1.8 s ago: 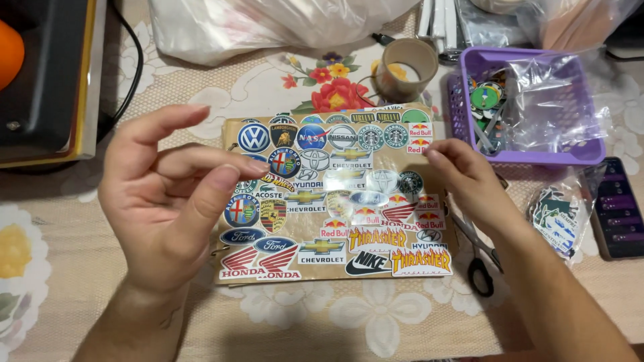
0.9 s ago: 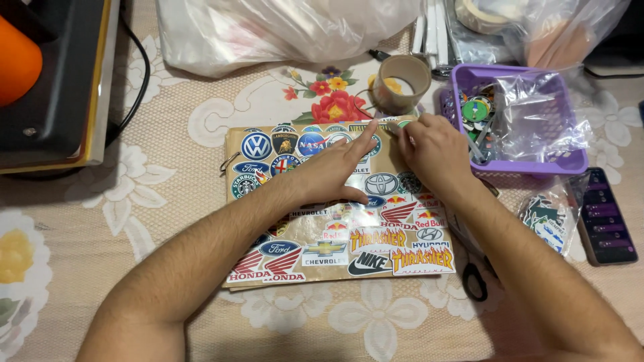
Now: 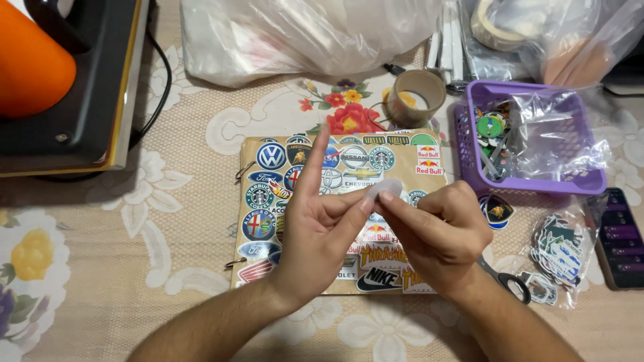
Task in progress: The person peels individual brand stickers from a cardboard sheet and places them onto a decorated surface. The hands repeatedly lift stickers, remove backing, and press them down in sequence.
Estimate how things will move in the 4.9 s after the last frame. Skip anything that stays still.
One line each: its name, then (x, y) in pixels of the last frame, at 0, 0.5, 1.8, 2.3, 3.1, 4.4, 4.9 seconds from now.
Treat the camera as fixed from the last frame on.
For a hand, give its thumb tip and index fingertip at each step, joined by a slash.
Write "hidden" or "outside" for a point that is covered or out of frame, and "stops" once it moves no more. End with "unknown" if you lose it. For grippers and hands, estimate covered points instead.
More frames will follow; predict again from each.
round Starbucks sticker: (384, 193) (370, 194) (367, 193) (365, 189) (377, 196) (352, 183) (403, 248)
left hand: (372, 203)/(324, 133) (361, 205)/(304, 140) (357, 200)/(297, 133) (347, 193)/(295, 127) (373, 203)/(326, 124) (349, 184)/(304, 111) (383, 273)/(393, 261)
right hand: (385, 201)/(391, 194) (383, 198)/(384, 199) (378, 198)/(380, 199) (391, 195)/(394, 201) (381, 204)/(379, 205) (435, 209)/(448, 212) (407, 236)/(413, 257)

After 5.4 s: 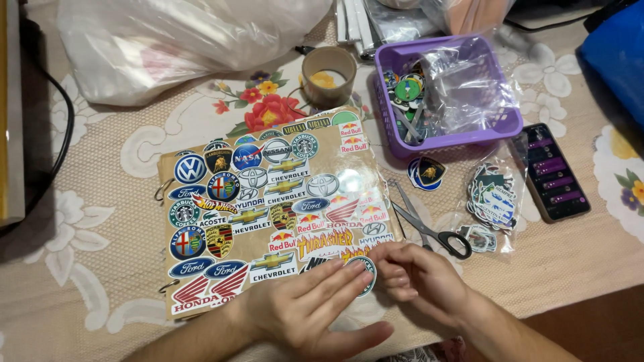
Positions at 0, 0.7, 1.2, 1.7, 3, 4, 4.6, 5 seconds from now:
round Starbucks sticker: (360, 276) (434, 172) (438, 175) stops
Chevrolet logo sticker: (285, 191) (285, 191) (285, 191) (285, 191) (288, 182) (282, 203) (277, 208) (281, 208)
left hand: (371, 335)/(394, 328) (132, 201)/(107, 182) (129, 199)/(102, 175) (173, 210)/(133, 168) (300, 227)/(275, 134) (277, 203)/(261, 154) (279, 214)/(240, 153) (277, 213)/(236, 151)
right hand: (387, 253)/(375, 262) (437, 167)/(453, 166) (319, 200)/(293, 184) (323, 186)/(315, 163) (304, 177)/(314, 177) (313, 216)/(306, 207) (306, 207)/(311, 208) (307, 212)/(312, 206)

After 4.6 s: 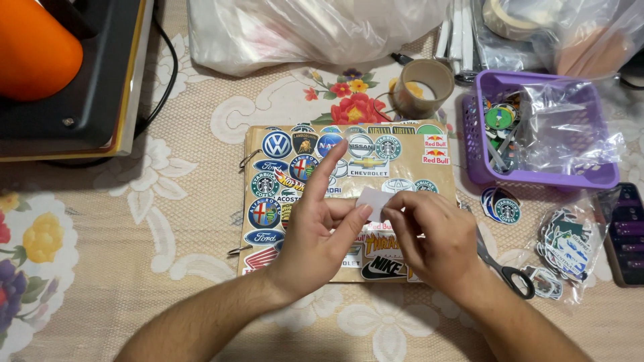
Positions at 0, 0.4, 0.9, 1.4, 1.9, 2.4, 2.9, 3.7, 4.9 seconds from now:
Chevrolet logo sticker: (374, 204) (377, 206) (375, 209) (378, 208) (452, 203) (507, 200) stops
left hand: (368, 211)/(343, 144) (366, 209)/(337, 141) (369, 217)/(341, 147) (368, 211)/(340, 143) (474, 248)/(500, 246) (497, 226)/(560, 205) (474, 222)/(487, 174) (417, 217)/(413, 187) (201, 167)/(182, 131)
right hand: (392, 210)/(395, 213) (393, 215)/(398, 210) (390, 216)/(395, 213) (425, 210)/(424, 216) (619, 268)/(616, 260) (579, 277)/(585, 262) (474, 216)/(481, 177) (424, 217)/(412, 209) (465, 238)/(454, 218)

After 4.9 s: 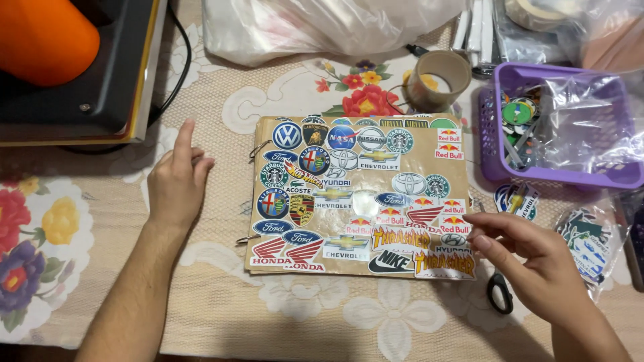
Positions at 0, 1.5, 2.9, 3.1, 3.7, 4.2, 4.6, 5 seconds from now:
Chevrolet logo sticker: (333, 199) (333, 199) (333, 201) (333, 197) (451, 266) (447, 256) (446, 245) (439, 247)
left hand: (210, 160)/(191, 123) (194, 147)/(191, 122) (344, 240)/(334, 144) (342, 237)/(336, 143) (410, 260)/(403, 195) (433, 255)/(414, 183) (428, 250)/(401, 181) (423, 251)/(394, 180)
right hand: (477, 241)/(467, 221) (339, 209)/(346, 185) (335, 189)/(350, 198) (337, 181)/(352, 193) (481, 287)/(473, 274) (445, 260)/(456, 254) (440, 258)/(446, 261) (469, 257)/(472, 250)

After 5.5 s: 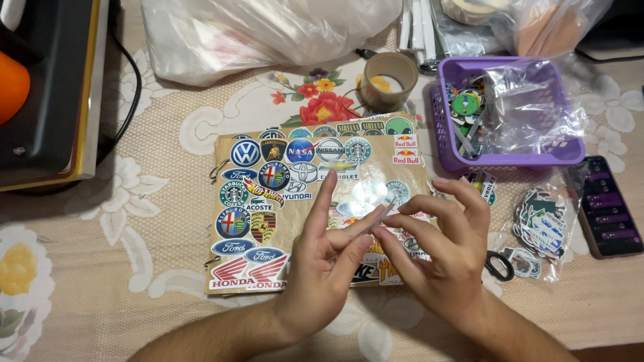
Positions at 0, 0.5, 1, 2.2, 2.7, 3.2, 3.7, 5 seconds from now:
Chevrolet logo sticker: (375, 222) (366, 219) (366, 210) (368, 210) (369, 211) (372, 210) (371, 213) (488, 194)
left hand: (367, 241)/(330, 175) (359, 234)/(319, 169) (361, 234)/(326, 171) (360, 228)/(328, 164) (358, 225)/(327, 161) (363, 229)/(330, 162) (361, 224)/(331, 160) (377, 262)/(384, 236)
right hand: (379, 225)/(388, 221) (382, 218)/(388, 219) (369, 213)/(375, 210) (375, 210)/(382, 209) (392, 201)/(394, 207) (372, 215)/(384, 206) (384, 213)/(386, 215) (506, 203)/(528, 188)

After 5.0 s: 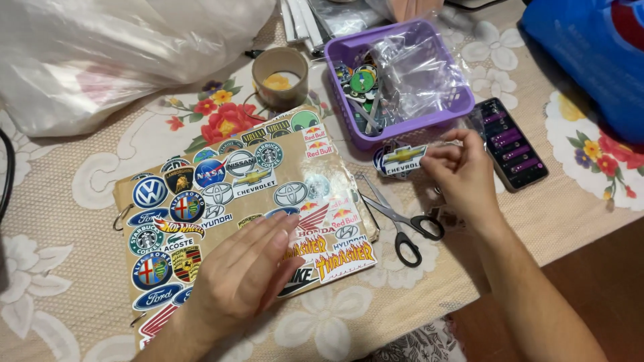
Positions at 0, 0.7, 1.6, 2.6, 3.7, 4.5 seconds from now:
left hand: (300, 260)/(284, 237) (217, 252)/(142, 210) (298, 246)/(287, 213) (48, 254)/(16, 228) (225, 246)/(207, 190) (282, 263)/(252, 181)
right hand: (421, 164)/(436, 144) (377, 188)/(373, 177) (312, 261)/(313, 253) (330, 151)/(332, 150) (299, 224)/(290, 200) (291, 211)/(301, 211)

